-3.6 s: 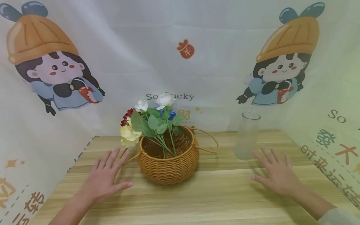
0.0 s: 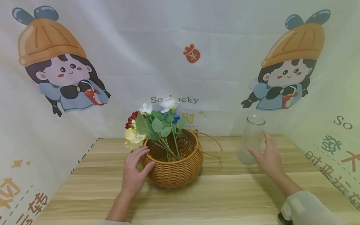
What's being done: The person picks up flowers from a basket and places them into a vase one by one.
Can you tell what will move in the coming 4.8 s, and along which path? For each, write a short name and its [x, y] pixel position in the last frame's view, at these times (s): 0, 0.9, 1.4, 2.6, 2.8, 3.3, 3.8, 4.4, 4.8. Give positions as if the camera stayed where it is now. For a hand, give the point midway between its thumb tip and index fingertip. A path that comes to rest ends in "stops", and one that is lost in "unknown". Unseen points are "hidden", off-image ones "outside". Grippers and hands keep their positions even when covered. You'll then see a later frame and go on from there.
frosted glass vase: [251, 140] [252, 141] [252, 140] [243, 143] [241, 143] [236, 144] [234, 147] stops
right hand: [247, 137] [247, 135] [247, 134] [239, 137] [238, 137] [234, 139] [232, 141] stops

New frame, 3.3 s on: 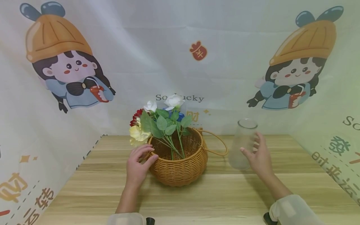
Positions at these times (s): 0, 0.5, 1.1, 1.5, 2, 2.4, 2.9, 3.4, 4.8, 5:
right hand: [239, 138] [237, 140] [236, 141] [238, 141] [234, 138] [213, 133] [195, 126] [183, 121] [170, 136] [170, 136]

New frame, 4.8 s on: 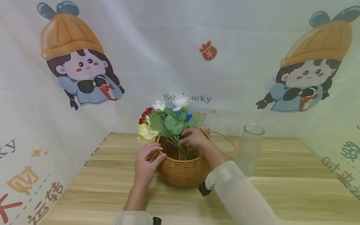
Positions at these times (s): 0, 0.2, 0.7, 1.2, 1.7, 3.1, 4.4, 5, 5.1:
large white rose: [181, 103] [182, 101] [180, 94] [176, 91] [164, 99] [187, 72] [251, 43] [267, 20] [273, 17]
right hand: [177, 135] [177, 135] [179, 134] [179, 134] [177, 135] [185, 124] [224, 105] [240, 91] [243, 89]

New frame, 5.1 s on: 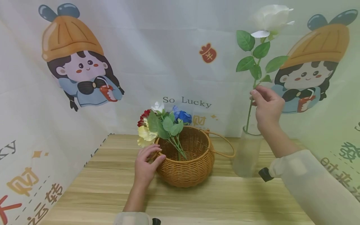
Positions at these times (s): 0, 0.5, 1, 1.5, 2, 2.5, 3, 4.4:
large white rose: [272, 20] [272, 32] [261, 55] [256, 66] [245, 95] stops
right hand: [242, 90] [245, 97] [243, 110] [244, 117] [243, 119] [242, 120] [234, 121] [195, 130]

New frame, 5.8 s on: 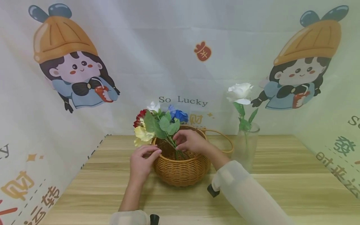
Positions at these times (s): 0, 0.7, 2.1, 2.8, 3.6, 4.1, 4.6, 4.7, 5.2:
red flower: [141, 117] [140, 118] [156, 88] [178, 69] [207, 58] [234, 51] [251, 45] [254, 42] [273, 33]
right hand: [171, 142] [170, 145] [176, 135] [181, 125] [200, 119] [216, 117] [230, 114] [233, 112] [245, 104]

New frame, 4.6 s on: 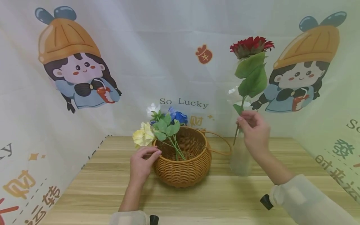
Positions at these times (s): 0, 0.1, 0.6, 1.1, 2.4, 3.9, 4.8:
red flower: [251, 48] [254, 46] [272, 37] [269, 44] [232, 73] [260, 104] [260, 104]
right hand: [231, 116] [233, 113] [245, 106] [244, 109] [238, 122] [244, 122] [239, 124]

